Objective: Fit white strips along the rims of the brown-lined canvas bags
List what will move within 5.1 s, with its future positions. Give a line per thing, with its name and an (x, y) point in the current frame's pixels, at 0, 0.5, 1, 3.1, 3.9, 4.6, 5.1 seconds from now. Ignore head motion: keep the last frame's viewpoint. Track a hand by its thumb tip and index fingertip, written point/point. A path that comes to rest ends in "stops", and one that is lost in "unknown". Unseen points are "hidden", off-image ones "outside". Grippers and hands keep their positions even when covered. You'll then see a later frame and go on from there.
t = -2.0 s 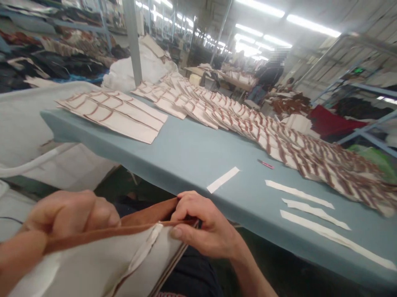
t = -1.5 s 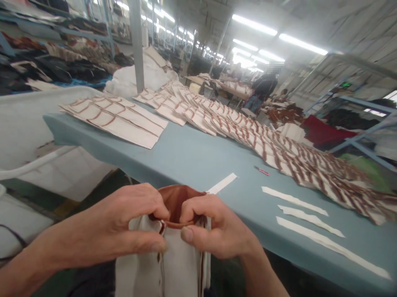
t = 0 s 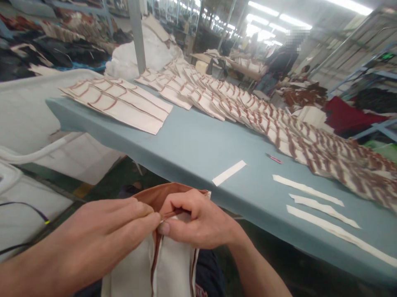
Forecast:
brown-lined canvas bag: (158, 256) (156, 254) (152, 262) (175, 232) (174, 243) (172, 247) (167, 250)
left hand: (138, 224)/(156, 241) (143, 226)/(165, 226) (151, 225)/(139, 246) (153, 193)/(157, 197) (173, 217)/(164, 226) (165, 214)/(150, 224) (159, 212)/(156, 229)
right hand: (140, 249)/(169, 230) (146, 240)/(172, 231) (153, 236)/(163, 245) (180, 221)/(189, 222) (171, 228)/(184, 218) (157, 230)/(185, 220) (159, 221)/(175, 222)

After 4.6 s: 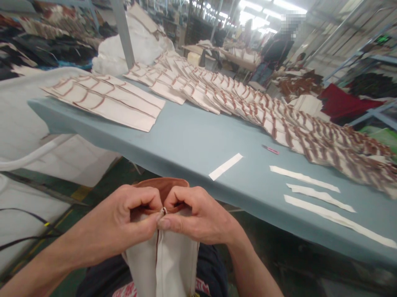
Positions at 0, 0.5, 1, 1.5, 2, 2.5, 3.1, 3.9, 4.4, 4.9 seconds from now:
brown-lined canvas bag: (163, 247) (158, 250) (159, 254) (157, 264) (149, 264) (144, 267) (147, 265) (162, 253) (154, 252) (153, 249)
left hand: (156, 214)/(140, 225) (149, 211)/(147, 230) (150, 217)/(146, 241) (154, 228)/(134, 252) unknown
right hand: (141, 232)/(176, 218) (146, 222)/(166, 221) (142, 235)/(171, 224) (144, 246)/(173, 232) (160, 219)/(158, 231) (163, 210)/(162, 227) (157, 217)/(159, 231) (161, 210)/(184, 227) (149, 241)/(171, 237) (163, 225)/(162, 234)

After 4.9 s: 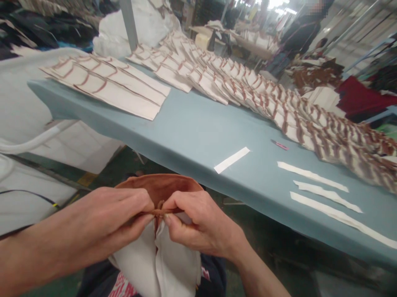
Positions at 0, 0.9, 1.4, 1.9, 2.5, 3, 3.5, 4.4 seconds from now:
brown-lined canvas bag: (158, 241) (167, 252) (153, 253) (175, 237) (171, 233) (176, 237) (166, 241) (165, 227)
right hand: (168, 217)/(167, 226) (160, 231)/(169, 238) (186, 221)/(192, 217) (168, 222)/(194, 218) (169, 207)/(187, 208) (173, 207)/(191, 210) (163, 187)/(172, 193) (160, 203)/(175, 213)

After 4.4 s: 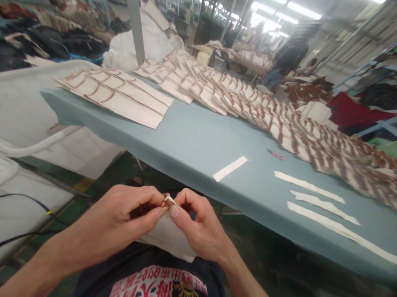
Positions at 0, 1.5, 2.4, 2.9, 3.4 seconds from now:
left hand: (162, 207)/(160, 221) (151, 207)/(154, 219) (160, 217)/(160, 232) (156, 210)/(149, 231) (158, 220)/(169, 227)
right hand: (163, 208)/(176, 218) (161, 197)/(171, 214) (159, 212)/(171, 218) (153, 218)/(170, 222) (167, 223)/(178, 222)

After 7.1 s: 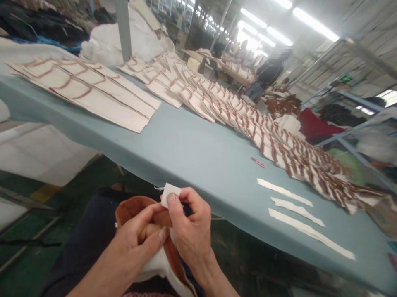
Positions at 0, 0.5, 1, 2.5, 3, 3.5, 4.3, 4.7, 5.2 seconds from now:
brown-lined canvas bag: (155, 247) (151, 253) (154, 257) hidden hidden (131, 280) (147, 278) stops
short white fabric strip: (171, 196) (168, 211) (173, 214) (177, 246) (171, 223) (155, 237) (155, 249) (161, 253) (160, 232)
left hand: (171, 235)/(172, 215) (173, 246)/(168, 246) (180, 242)/(167, 255) unknown
right hand: (170, 195)/(165, 206) (157, 192)/(163, 208) (176, 186)/(171, 206) (182, 219)/(156, 237) (167, 231)/(154, 234) (159, 247)/(169, 261) (153, 248)/(174, 265) (150, 241)/(172, 260) (145, 237)/(150, 229)

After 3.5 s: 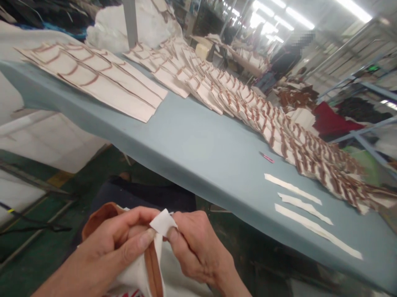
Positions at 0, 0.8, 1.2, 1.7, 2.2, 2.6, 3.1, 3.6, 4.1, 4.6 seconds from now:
brown-lined canvas bag: (141, 260) (156, 260) (156, 259) (155, 257) (155, 258) (154, 258) (150, 268) (154, 255) (160, 236) (148, 236)
short white fabric strip: (164, 223) (163, 234) (169, 238) (167, 218) (162, 217) (164, 214) (164, 221) (166, 210) (208, 202) (169, 221)
left hand: (160, 229)/(163, 221) (168, 228)/(166, 219) (173, 231)/(160, 238) (172, 224)/(157, 229) (166, 223)/(157, 227) (170, 229)/(158, 227) (167, 248)/(155, 255) (162, 242)/(147, 269) (166, 221)/(155, 241) (163, 215)/(145, 245)
right hand: (167, 232)/(177, 246) (163, 233)/(181, 250) (159, 226)/(179, 245) (153, 222)/(158, 216) (161, 216)/(165, 226) (163, 213)/(167, 222) (155, 221)/(162, 226) (161, 211)/(168, 216) (205, 193)/(207, 208) (171, 216)/(173, 230)

